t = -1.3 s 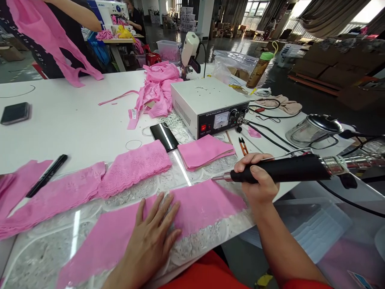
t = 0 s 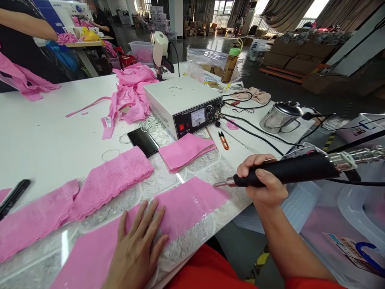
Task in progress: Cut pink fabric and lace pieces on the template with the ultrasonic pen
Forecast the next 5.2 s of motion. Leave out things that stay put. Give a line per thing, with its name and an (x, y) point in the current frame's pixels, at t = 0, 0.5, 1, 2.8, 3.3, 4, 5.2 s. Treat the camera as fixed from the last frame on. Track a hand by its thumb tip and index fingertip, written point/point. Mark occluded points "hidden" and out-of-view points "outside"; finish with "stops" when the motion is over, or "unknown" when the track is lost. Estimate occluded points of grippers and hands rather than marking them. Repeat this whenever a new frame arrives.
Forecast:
black ultrasonic pen: (286, 170) (281, 171) (305, 180) (260, 192) stops
left hand: (160, 232)/(165, 207) (159, 231)/(165, 206) (160, 231)/(165, 207) outside outside outside outside
right hand: (256, 170)/(257, 165) (255, 171)/(256, 167) (275, 178)/(275, 171) (198, 237)/(196, 234) (156, 256)/(152, 260) (143, 213)/(145, 211) (147, 271)/(141, 263)

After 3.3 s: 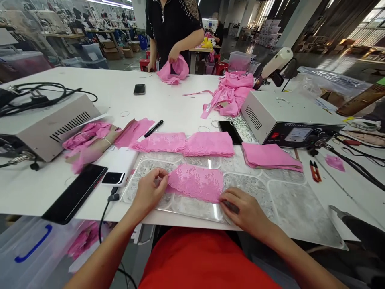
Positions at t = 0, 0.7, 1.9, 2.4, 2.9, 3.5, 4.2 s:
pink lace piece: (196, 182) (194, 183) (195, 185) (193, 183) (160, 131) (203, 143) (197, 139)
left hand: (166, 176)/(168, 178) (162, 182)/(164, 183) (159, 194)/(164, 188) (155, 173)/(156, 179) (133, 133)/(133, 138) (187, 149)/(188, 151) (188, 135)/(190, 139)
right hand: (224, 201)/(219, 202) (221, 172)/(220, 172) (216, 205)/(213, 197) (215, 181)/(221, 190) (181, 131)/(180, 134) (218, 147)/(212, 146) (209, 145)/(204, 142)

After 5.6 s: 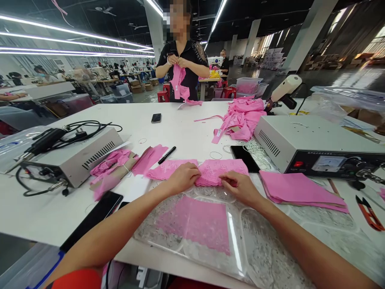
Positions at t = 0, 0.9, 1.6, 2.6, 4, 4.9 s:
pink lace piece: (218, 171) (260, 155) (286, 239) (282, 237) hidden hidden
plain pink fabric piece: hidden hidden hidden (308, 184) (304, 237) (307, 243)
left hand: (197, 175)/(200, 181) (243, 167)/(243, 166) (259, 206)/(267, 211) unknown
right hand: (221, 180)/(217, 178) (289, 152)/(288, 154) (349, 238)/(338, 232) (302, 194)/(294, 189) (361, 271)/(336, 256) (375, 282)/(349, 265)

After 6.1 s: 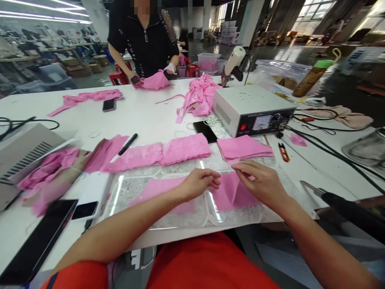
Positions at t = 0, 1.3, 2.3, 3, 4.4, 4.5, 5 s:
black ultrasonic pen: (358, 218) (358, 218) (358, 218) (358, 218) outside outside outside
plain pink fabric piece: (229, 189) (174, 197) (174, 198) (174, 197) (163, 191) stops
left hand: (214, 179)/(220, 180) (144, 202)/(151, 192) (143, 200)/(148, 188) (143, 203)/(148, 193) (247, 197)/(258, 191) (248, 198)/(261, 192) (247, 200)/(265, 194)
right hand: (239, 169)/(231, 168) (193, 178)/(190, 182) (197, 207)/(198, 211) (196, 187)/(190, 182) unknown

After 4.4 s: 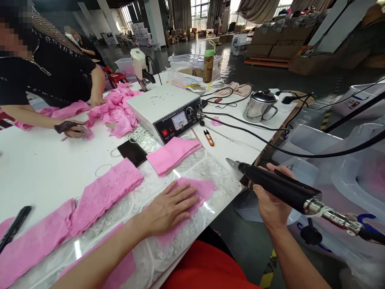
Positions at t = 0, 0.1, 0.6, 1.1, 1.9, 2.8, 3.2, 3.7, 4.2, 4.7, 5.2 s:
black ultrasonic pen: (280, 186) (284, 185) (309, 179) (293, 176) (286, 173) (286, 172) (280, 172) (273, 182) (211, 236) (156, 286) (154, 282)
left hand: (189, 215)/(198, 198) (191, 215)/(201, 197) (192, 216)/(204, 199) (192, 216)/(203, 199) (192, 215)/(203, 200) (192, 215)/(204, 200) (192, 214)/(204, 200) (190, 220)/(199, 200) (167, 237)/(172, 215) (168, 240)/(173, 217) (167, 243)/(173, 219)

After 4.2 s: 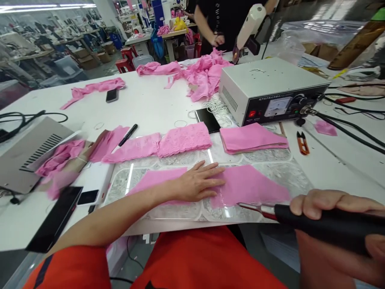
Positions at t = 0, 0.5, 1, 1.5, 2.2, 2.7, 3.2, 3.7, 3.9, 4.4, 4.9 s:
black ultrasonic pen: (337, 228) (296, 220) (292, 218) (288, 218) (249, 210) (237, 205) (234, 202) (227, 200) (224, 201) (185, 198) (152, 195)
left hand: (216, 195)/(224, 184) (215, 199)/(224, 186) (213, 200)/(224, 188) (214, 201)/(225, 189) (168, 213)/(181, 199) (170, 212)/(181, 196) (170, 214)/(181, 194) (170, 215)/(181, 194) (167, 213)/(178, 193) (133, 198)/(152, 191) (136, 191)/(146, 187)
right hand: (370, 235)/(342, 211) (298, 224)/(279, 200) (291, 221)/(274, 197) (282, 221)/(269, 204) (256, 214)/(243, 195) (237, 210)/(227, 190) (233, 205)/(222, 187) (222, 203)/(216, 191) (222, 203)/(214, 188) unknown

